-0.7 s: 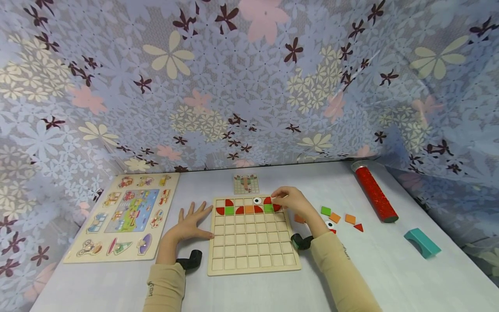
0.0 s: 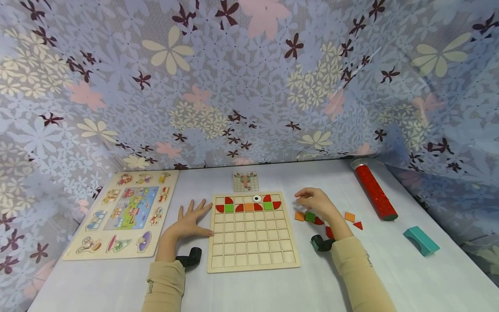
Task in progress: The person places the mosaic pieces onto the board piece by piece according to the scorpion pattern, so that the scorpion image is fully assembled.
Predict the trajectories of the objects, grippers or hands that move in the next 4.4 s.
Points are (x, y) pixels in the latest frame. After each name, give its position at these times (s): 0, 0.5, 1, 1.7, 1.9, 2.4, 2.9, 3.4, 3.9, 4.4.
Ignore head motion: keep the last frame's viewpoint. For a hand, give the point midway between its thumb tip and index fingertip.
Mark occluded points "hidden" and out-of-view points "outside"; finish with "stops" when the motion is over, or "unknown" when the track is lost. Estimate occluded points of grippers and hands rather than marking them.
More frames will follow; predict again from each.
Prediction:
white round eye piece: (329, 222) (329, 222) (329, 222) (320, 208) (309, 203) (274, 195) (249, 194) (239, 197) stops
right hand: (302, 197) (321, 203) (332, 221) (322, 207) (312, 202) (279, 192) (255, 190) (245, 193) stops

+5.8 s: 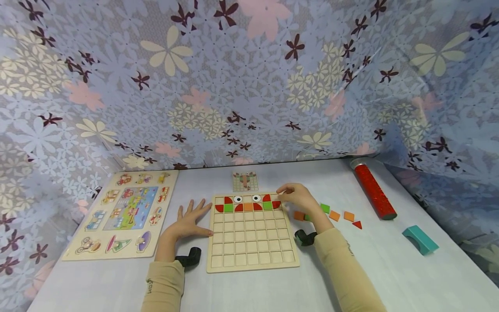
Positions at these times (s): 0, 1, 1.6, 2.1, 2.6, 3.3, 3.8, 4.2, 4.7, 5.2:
green square tile: (308, 218) (308, 218) (308, 218) (308, 215) (295, 205) (261, 209) (258, 213) stops
right hand: (283, 194) (314, 197) (318, 207) (313, 215) (301, 205) (268, 206) (266, 210) (267, 212) (272, 208) (294, 203)

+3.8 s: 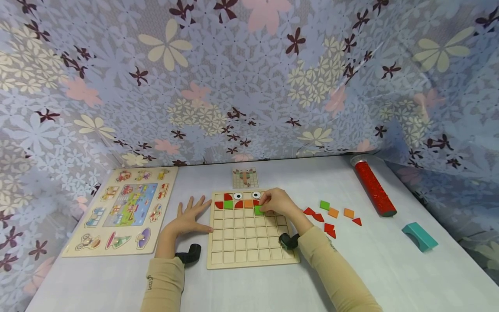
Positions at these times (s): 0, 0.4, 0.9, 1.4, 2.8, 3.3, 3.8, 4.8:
green square tile: (324, 205) (324, 205) (324, 205) hidden (323, 204) (307, 200) (283, 196) (240, 208)
right hand: (266, 207) (267, 210) (272, 205) (294, 201) (326, 204) (311, 197) (289, 193) (245, 205)

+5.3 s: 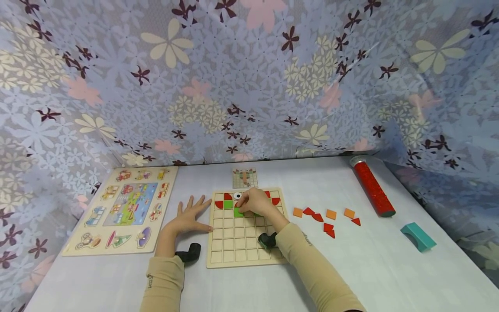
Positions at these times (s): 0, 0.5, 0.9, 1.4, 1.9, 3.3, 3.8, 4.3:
red quarter-circle tile: (308, 211) (308, 211) (308, 211) (308, 211) (308, 211) (304, 201) (283, 199) (271, 205)
right hand: (244, 208) (246, 207) (260, 200) (279, 199) (294, 197) (304, 202) (286, 201) (275, 201)

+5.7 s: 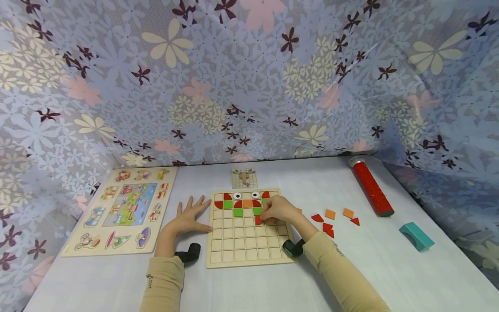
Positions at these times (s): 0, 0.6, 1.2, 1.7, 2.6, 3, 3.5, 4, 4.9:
red quarter-circle tile: (317, 218) (317, 218) (317, 218) (317, 218) (314, 213) (290, 203) (260, 205) (239, 216) (239, 221)
right hand: (267, 217) (266, 215) (286, 205) (311, 205) (315, 210) (292, 199) (266, 203) (245, 214) (248, 216)

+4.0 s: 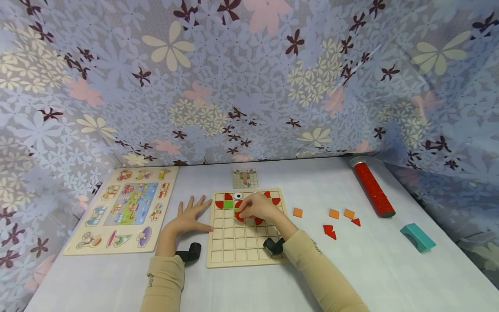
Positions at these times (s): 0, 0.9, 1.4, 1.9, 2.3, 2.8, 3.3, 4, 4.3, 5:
orange square tile: (298, 212) (298, 212) (298, 212) (298, 212) (298, 212) (298, 212) (298, 211) (268, 196) (259, 197) (249, 212)
right hand: (246, 214) (248, 217) (258, 208) (277, 204) (292, 203) (300, 207) (300, 209) (275, 196) (264, 198) (255, 209)

